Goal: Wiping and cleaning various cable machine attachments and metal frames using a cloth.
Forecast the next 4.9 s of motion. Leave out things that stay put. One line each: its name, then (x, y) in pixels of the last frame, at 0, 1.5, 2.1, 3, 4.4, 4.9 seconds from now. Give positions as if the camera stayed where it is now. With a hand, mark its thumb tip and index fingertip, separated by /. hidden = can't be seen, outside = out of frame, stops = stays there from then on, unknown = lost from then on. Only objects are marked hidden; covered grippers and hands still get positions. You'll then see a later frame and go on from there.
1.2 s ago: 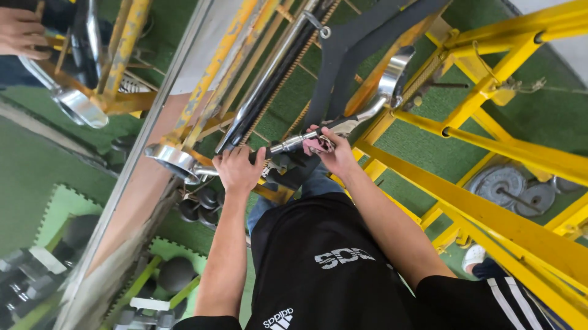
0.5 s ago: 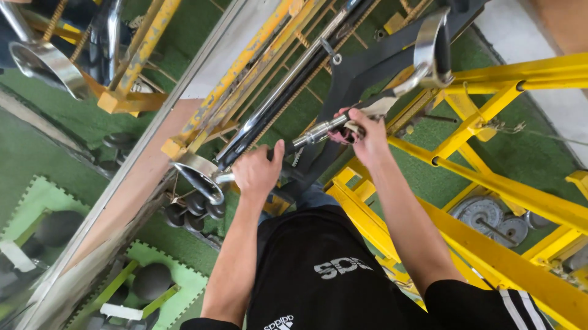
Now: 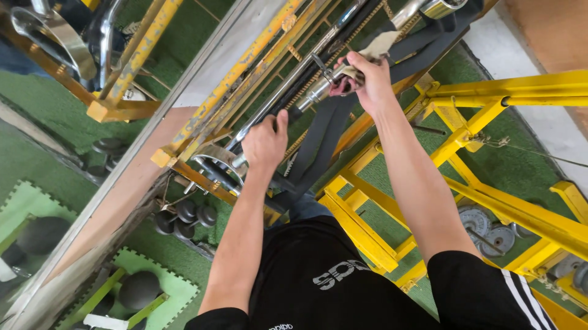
chrome cable bar with D-handle ends: (319, 90) (312, 91) (320, 102) (335, 107) (339, 107) (337, 125)
pink and beige patterned cloth: (354, 73) (342, 77) (349, 81) (369, 92) (364, 91) (345, 104)
left hand: (284, 111)/(278, 127) (288, 117)/(278, 126) (298, 129)/(288, 142) (305, 153)/(297, 134) (309, 152)/(307, 125) (297, 152)/(287, 132)
right hand: (349, 55)/(353, 57) (343, 54)/(347, 53) (350, 62)/(353, 59) (364, 85)/(375, 81) (362, 73)/(380, 72) (340, 102)/(350, 92)

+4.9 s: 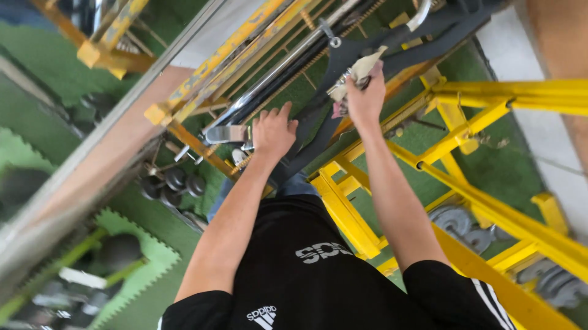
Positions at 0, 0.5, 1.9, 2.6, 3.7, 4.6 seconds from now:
pink and beige patterned cloth: (354, 81) (258, 134) (190, 115) (212, 118) (196, 141) (176, 169)
dark metal V-shaped row handle: hidden hidden (178, 102) (178, 102) (176, 135) (134, 163)
left hand: (295, 124)/(288, 101) (230, 152)/(226, 139) (149, 136)/(147, 129) (217, 116)/(212, 113) (190, 134)/(199, 139) (120, 172)/(139, 165)
right hand: (350, 77)/(362, 68) (252, 140)/(255, 128) (183, 111)/(193, 103) (206, 111)/(214, 106) (188, 134)/(197, 128) (161, 162)/(168, 160)

